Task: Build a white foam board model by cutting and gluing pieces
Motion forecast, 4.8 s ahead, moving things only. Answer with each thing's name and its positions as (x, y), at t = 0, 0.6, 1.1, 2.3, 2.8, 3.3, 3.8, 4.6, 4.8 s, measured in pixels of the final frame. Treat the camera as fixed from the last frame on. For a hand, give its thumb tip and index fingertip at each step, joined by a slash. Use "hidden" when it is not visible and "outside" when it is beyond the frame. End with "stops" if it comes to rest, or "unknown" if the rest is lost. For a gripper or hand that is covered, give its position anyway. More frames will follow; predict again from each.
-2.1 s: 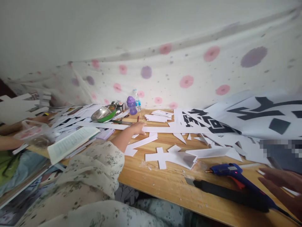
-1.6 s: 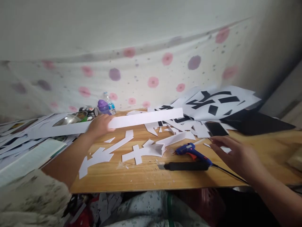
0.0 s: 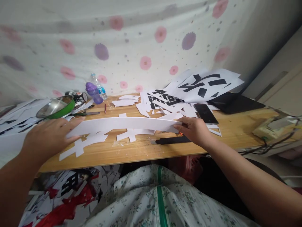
long white foam board strip: (78, 129) (73, 119) (83, 117) (106, 119) (107, 118) (107, 118) (108, 117) (105, 121) (104, 122)
left hand: (77, 131)/(80, 118) (91, 124)/(98, 114) (91, 122)/(97, 114) (126, 126)/(121, 130) stops
right hand: (175, 125)/(177, 129) (167, 132)/(170, 133) (165, 131)/(166, 132) (157, 127)/(157, 130) (157, 127)/(158, 130) (157, 128)/(158, 132) (155, 127)/(157, 132) stops

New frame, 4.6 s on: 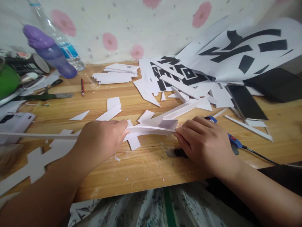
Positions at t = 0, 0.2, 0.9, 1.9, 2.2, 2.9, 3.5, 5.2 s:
long white foam board strip: (64, 137) (61, 140) (55, 150) (57, 154) (54, 154) (38, 155) (36, 156) (25, 156)
black utility knife: (180, 153) (180, 153) (180, 153) (180, 153) (186, 154) (213, 203) (203, 165) hidden
left hand: (126, 130)/(117, 135) (126, 132)/(118, 137) (122, 137)/(117, 141) (121, 137)/(119, 140) (124, 136)/(119, 139) (125, 137)/(123, 138) (122, 139)/(124, 138) (125, 142)/(125, 139)
right hand: (177, 132)/(181, 139) (177, 132)/(181, 139) (178, 132)/(182, 140) (185, 134)/(185, 134) (196, 154)/(190, 154) (211, 189)/(194, 183) (150, 158)/(155, 153) unknown

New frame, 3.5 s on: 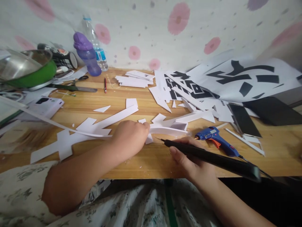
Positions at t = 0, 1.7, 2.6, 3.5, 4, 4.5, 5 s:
long white foam board strip: (78, 132) (74, 130) (48, 116) (6, 115) hidden (56, 92) (79, 92)
small rectangular white foam piece: hidden hidden hidden (180, 149) (281, 131) (285, 139) (222, 126)
black utility knife: (210, 158) (259, 117) (189, 178) (186, 174) stops
left hand: (140, 133)/(140, 133) (141, 136)/(141, 134) (150, 134)/(139, 135) (176, 126)/(150, 134) (226, 84)/(159, 109) (169, 90)/(156, 96) (220, 121)/(211, 114)
right hand: (169, 147)/(171, 146) (219, 123)/(216, 110) (197, 179)/(188, 167) (191, 167)/(206, 127) (251, 149)/(283, 104) (266, 151)/(272, 115) (226, 134)/(226, 110)

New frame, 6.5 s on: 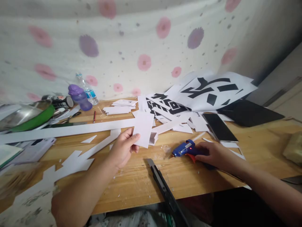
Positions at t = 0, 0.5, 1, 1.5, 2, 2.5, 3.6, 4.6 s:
small rectangular white foam piece: (143, 129) (141, 129) (140, 135) (144, 142) (139, 135) (146, 134) (139, 134) (141, 141)
blue hot glue gun: (187, 149) (188, 150) (187, 151) (185, 155) stops
left hand: (143, 134)/(141, 134) (143, 136)/(142, 135) (133, 135)/(130, 139) (139, 142)/(138, 144) (134, 134)/(132, 134) (140, 135)/(136, 133) (135, 132)/(132, 134) (132, 138)/(132, 141)
right hand: (194, 155)/(193, 153) (194, 158)/(194, 153) (195, 156)/(194, 153) (153, 138)/(162, 143) (145, 138)/(156, 146) (147, 139)/(158, 131) (146, 127)/(155, 134) (150, 137)/(154, 142)

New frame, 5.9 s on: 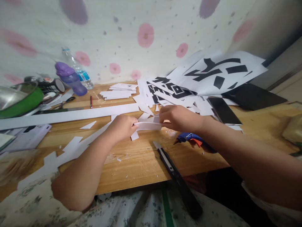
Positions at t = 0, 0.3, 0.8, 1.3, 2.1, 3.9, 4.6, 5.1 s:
small rectangular white foam piece: (148, 126) (148, 126) (148, 126) (148, 127) (153, 126) (162, 183) (172, 183) (171, 178)
black utility knife: (176, 177) (176, 177) (176, 177) (176, 177) (176, 177) (183, 182) (182, 179) (184, 173)
blue hot glue gun: (193, 139) (193, 139) (193, 139) (193, 139) (193, 139) (255, 134) (258, 135) (258, 135)
black smartphone: (224, 110) (224, 110) (224, 110) (224, 110) (224, 110) (224, 110) (219, 107) (201, 94)
left hand: (137, 124)/(137, 128) (137, 125)/(135, 130) (138, 126)/(135, 129) (137, 126)/(136, 128) (144, 126)/(143, 126) (159, 180)/(160, 182) (164, 179)/(164, 177) (163, 174)/(163, 176)
right hand: (162, 123)/(162, 127) (162, 122)/(163, 127) (163, 122)/(163, 126) (164, 123)/(163, 125) (165, 121)/(162, 123) (267, 140)/(260, 135) (221, 113)/(223, 109) (203, 99)/(206, 96)

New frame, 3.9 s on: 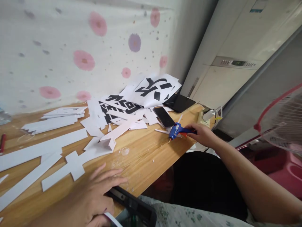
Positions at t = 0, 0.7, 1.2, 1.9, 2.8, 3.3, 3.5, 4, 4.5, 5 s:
small rectangular white foam piece: (113, 220) (123, 212) (119, 208) (96, 177) (73, 145) stops
white foam model with cross-shaped base and upright walls: (103, 147) (103, 147) (103, 147) (103, 147) (102, 153) (103, 155) stops
black utility knife: (132, 204) (130, 202) (129, 195) (117, 181) (135, 149) (130, 149) (130, 150) stops
black smartphone: (164, 117) (160, 115) (146, 107) (148, 113) stops
left hand: (109, 218)/(112, 219) (113, 214)/(115, 210) (109, 209)/(112, 209) unknown
right hand: (187, 133)/(184, 130) (162, 120)/(163, 116) (149, 111)/(150, 108) (120, 192)/(110, 175) (135, 150)/(131, 149) (130, 150)/(132, 150) (131, 151)/(132, 152) stops

